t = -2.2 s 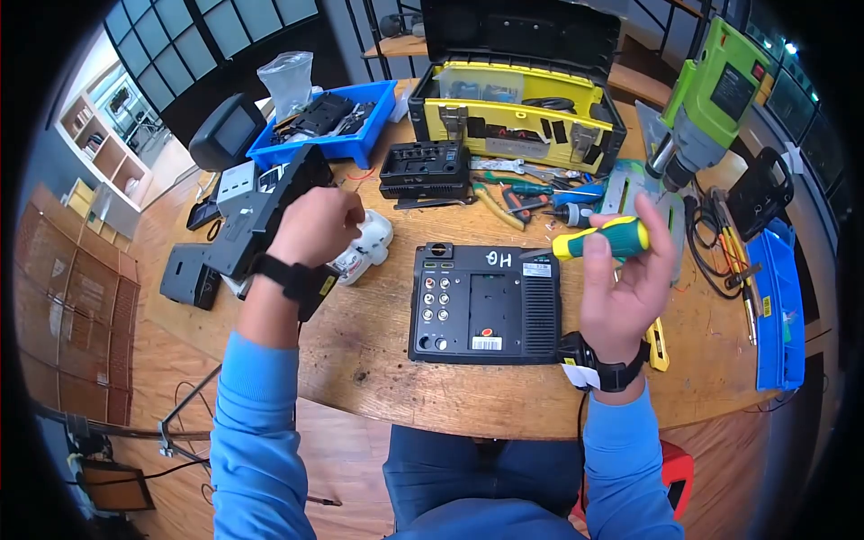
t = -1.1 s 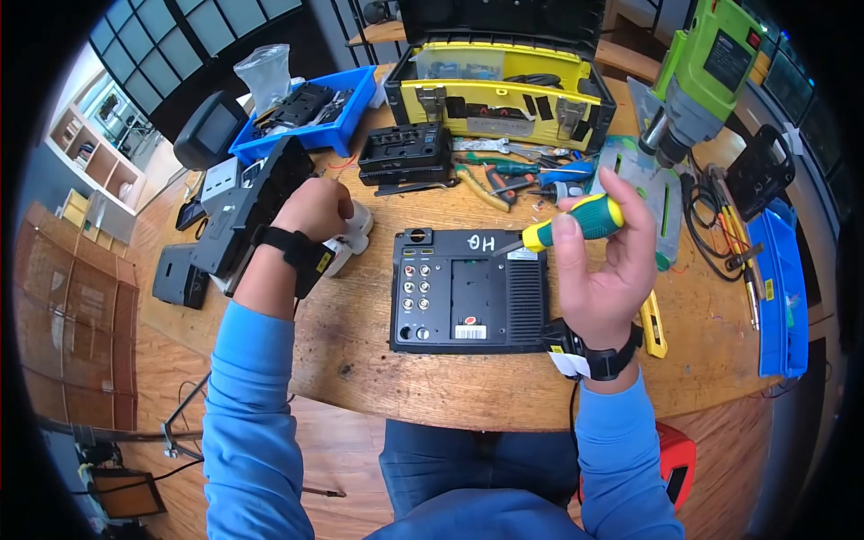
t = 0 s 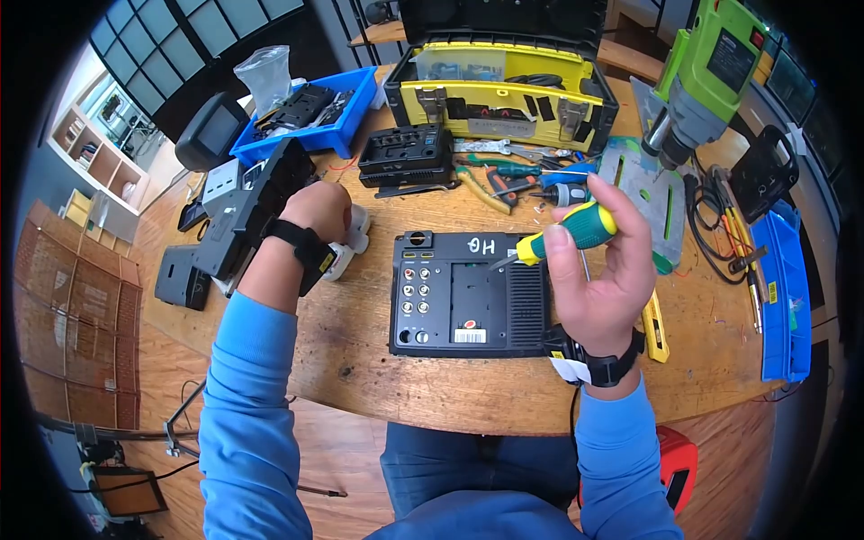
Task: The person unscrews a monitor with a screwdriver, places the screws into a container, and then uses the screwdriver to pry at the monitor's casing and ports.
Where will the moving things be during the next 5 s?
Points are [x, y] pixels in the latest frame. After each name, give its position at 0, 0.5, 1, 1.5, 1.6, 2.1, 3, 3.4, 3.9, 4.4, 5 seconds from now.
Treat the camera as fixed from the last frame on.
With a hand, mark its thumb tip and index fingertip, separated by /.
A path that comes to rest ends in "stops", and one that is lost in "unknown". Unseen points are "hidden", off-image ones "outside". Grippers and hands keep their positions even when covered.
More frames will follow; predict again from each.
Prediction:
green and yellow screwdriver: [556, 238] [556, 239] [556, 240] [593, 225] [601, 221] [591, 213] [592, 211] [585, 220] [588, 216] [585, 217] [578, 231]
small silver screw: hidden hidden hidden hidden [486, 170] [484, 207] [480, 198] [486, 231] [475, 209] [475, 209] [490, 256]
left hand: [336, 239]/[339, 230] [338, 239]/[340, 228] [347, 207]/[351, 201] [452, 186]/[470, 183] [460, 186]/[477, 175] [464, 201]/[470, 183] [465, 201]/[471, 184] [471, 229]/[479, 214] [457, 212]/[469, 195] [456, 209]/[467, 191] [483, 263]/[487, 248]
right hand: [548, 231]/[586, 179] [548, 232]/[586, 180] [552, 232]/[588, 181] [595, 219]/[643, 176] [606, 216]/[654, 176] [589, 220]/[650, 185] [595, 222]/[655, 189] [585, 222]/[647, 175] [593, 226]/[657, 190] [590, 227]/[655, 190] [577, 239]/[642, 169]

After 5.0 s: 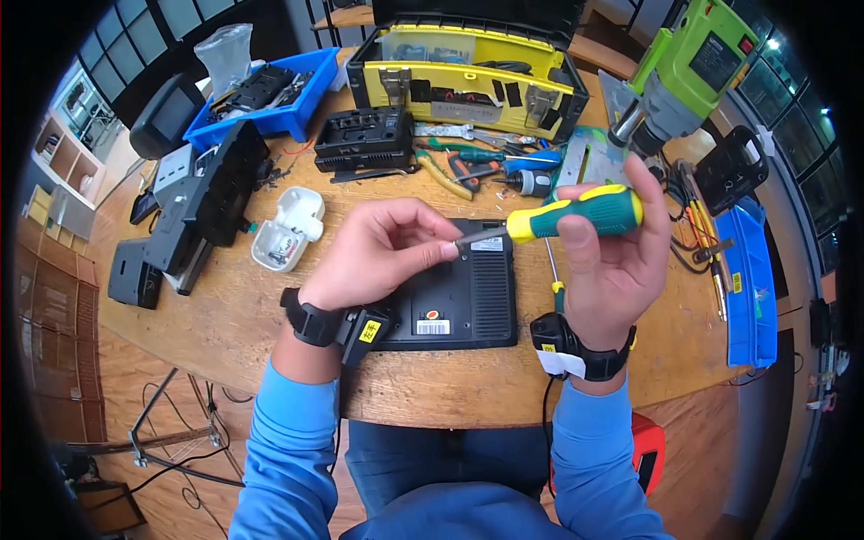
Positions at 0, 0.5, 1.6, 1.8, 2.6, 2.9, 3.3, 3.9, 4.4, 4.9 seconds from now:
green and yellow screwdriver: [556, 217] [506, 269] [509, 282] [500, 282] [506, 284] [484, 276] [499, 277] [492, 281] [494, 292] [472, 288]
small silver screw: [458, 243] hidden hidden hidden hidden hidden hidden [445, 331] [444, 330] [427, 335]
left hand: [447, 250]/[452, 234] [463, 326]/[472, 298] [458, 325]/[471, 305] [460, 327]/[469, 310] [469, 331]/[470, 310] [481, 324]/[463, 305] [475, 331]/[475, 309] [450, 327]/[469, 302] stops
right hand: [555, 225]/[624, 156] [494, 273]/[508, 201] [492, 300]/[498, 234] [484, 300]/[490, 234] [472, 271]/[501, 233] [472, 270]/[460, 208] [508, 250]/[492, 202] [480, 265]/[487, 224] [493, 284]/[494, 228] [475, 275]/[488, 184]

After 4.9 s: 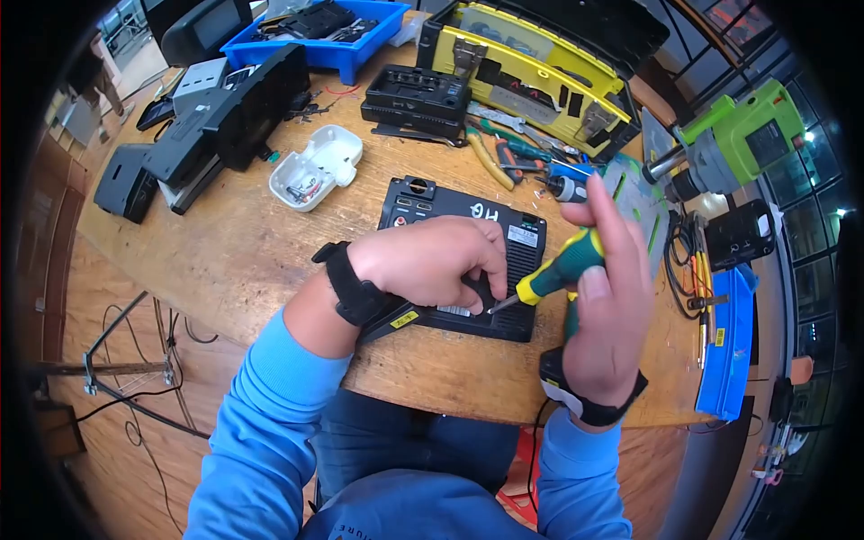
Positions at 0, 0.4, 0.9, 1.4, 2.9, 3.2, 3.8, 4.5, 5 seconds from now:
green and yellow screwdriver: [551, 274] [546, 279] [552, 290] [548, 281] [561, 296] [550, 283] [550, 288] [568, 281] [552, 283]
left hand: [472, 313]/[498, 295] [473, 312]/[497, 294] [472, 311]/[496, 293] [472, 312]/[496, 294] [474, 310]/[495, 292] [474, 313]/[496, 296] [490, 327]/[498, 306] [519, 335]/[515, 299] [520, 333]/[495, 310]
right hand: [556, 263]/[591, 181] [522, 268]/[576, 208] [542, 284]/[579, 228] [553, 271]/[583, 211] [527, 290]/[576, 228] [559, 296]/[590, 202] [530, 287]/[580, 223] [534, 247]/[603, 269] [554, 297]/[565, 232]

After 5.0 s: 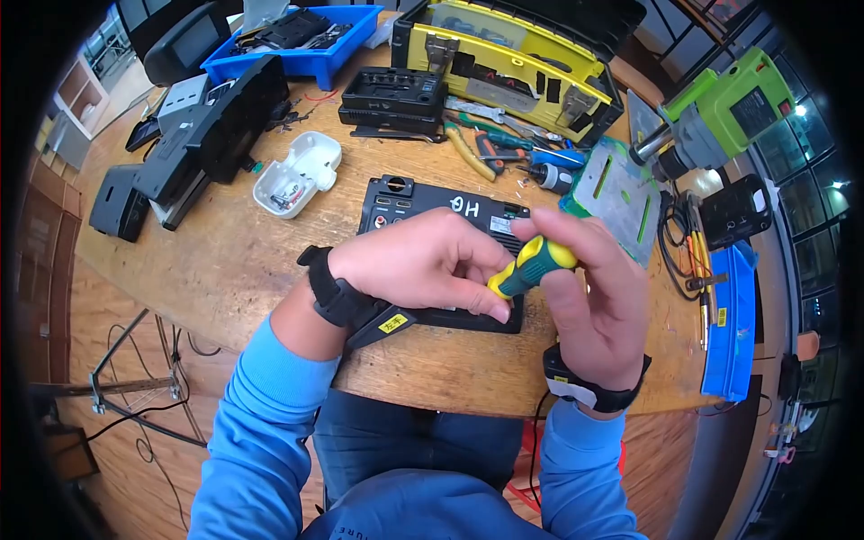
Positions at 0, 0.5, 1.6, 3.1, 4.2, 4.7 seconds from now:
green and yellow screwdriver: [524, 270] [536, 272] [538, 278] [542, 265] [532, 279] [527, 273]
left hand: [502, 324]/[476, 302] [500, 307]/[496, 283] [495, 319]/[508, 295] [507, 310]/[498, 294] [497, 318]/[509, 293] [495, 316]/[506, 290]
right hand: [526, 284]/[534, 216] [511, 275]/[557, 216] [490, 301]/[541, 241] [518, 269]/[561, 218] [490, 301]/[545, 250] [502, 307]/[539, 222]

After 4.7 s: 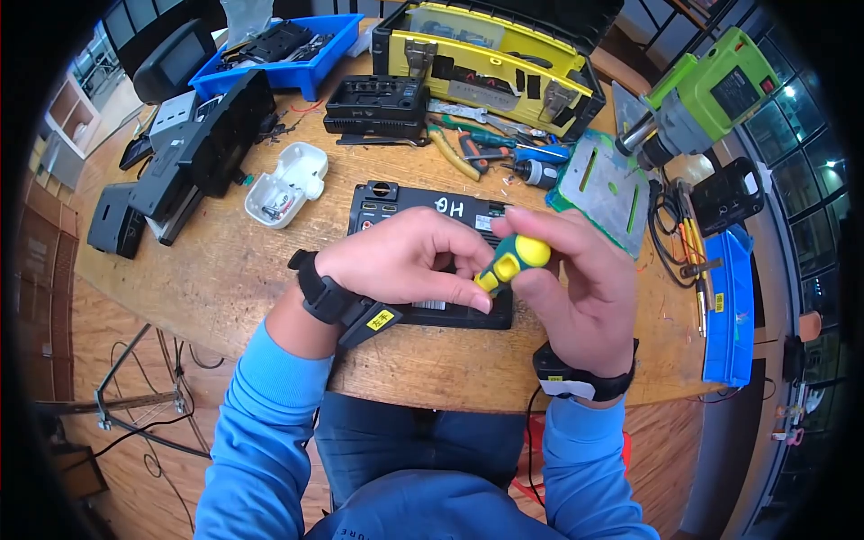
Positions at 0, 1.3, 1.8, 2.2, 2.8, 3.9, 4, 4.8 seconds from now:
green and yellow screwdriver: [505, 267] [507, 285] [505, 275] [507, 269] [507, 266] [520, 255] [522, 253] hidden
left hand: [481, 312]/[491, 286] [479, 320]/[486, 291] [453, 247]/[477, 218] [444, 213]/[457, 195] [345, 147]/[349, 132] [285, 189]/[287, 176] stops
right hand: [483, 301]/[514, 216] [494, 313]/[499, 247] [478, 300]/[508, 235] [501, 274]/[523, 215] [509, 262]/[527, 203] stops

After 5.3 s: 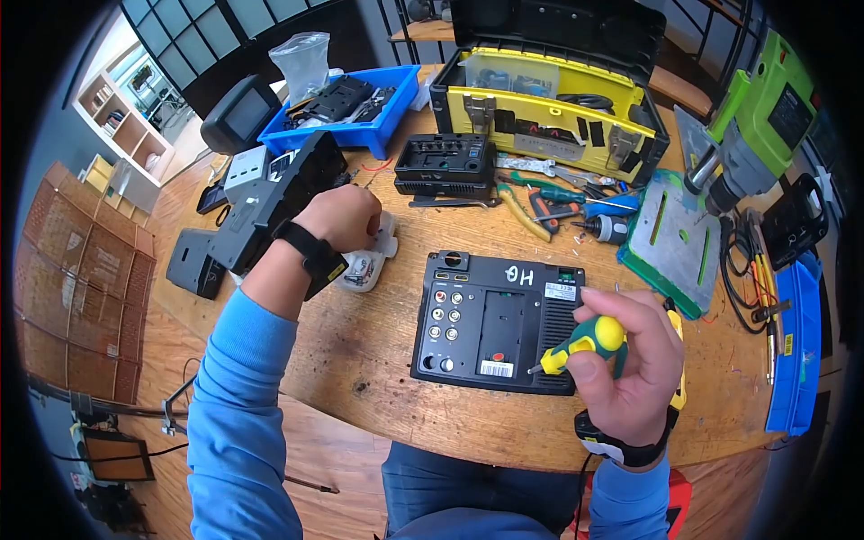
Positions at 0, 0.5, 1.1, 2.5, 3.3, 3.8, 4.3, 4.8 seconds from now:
green and yellow screwdriver: hidden [576, 345] [578, 344] [574, 345] [577, 342] [599, 340] [616, 326] [607, 332]
left hand: [365, 245]/[365, 235] [351, 236]/[354, 230] [349, 254]/[356, 256] [370, 246]/[374, 247] [371, 238]/[372, 230] [446, 275]/[461, 264] [491, 328]/[493, 322] [495, 338]/[494, 323]

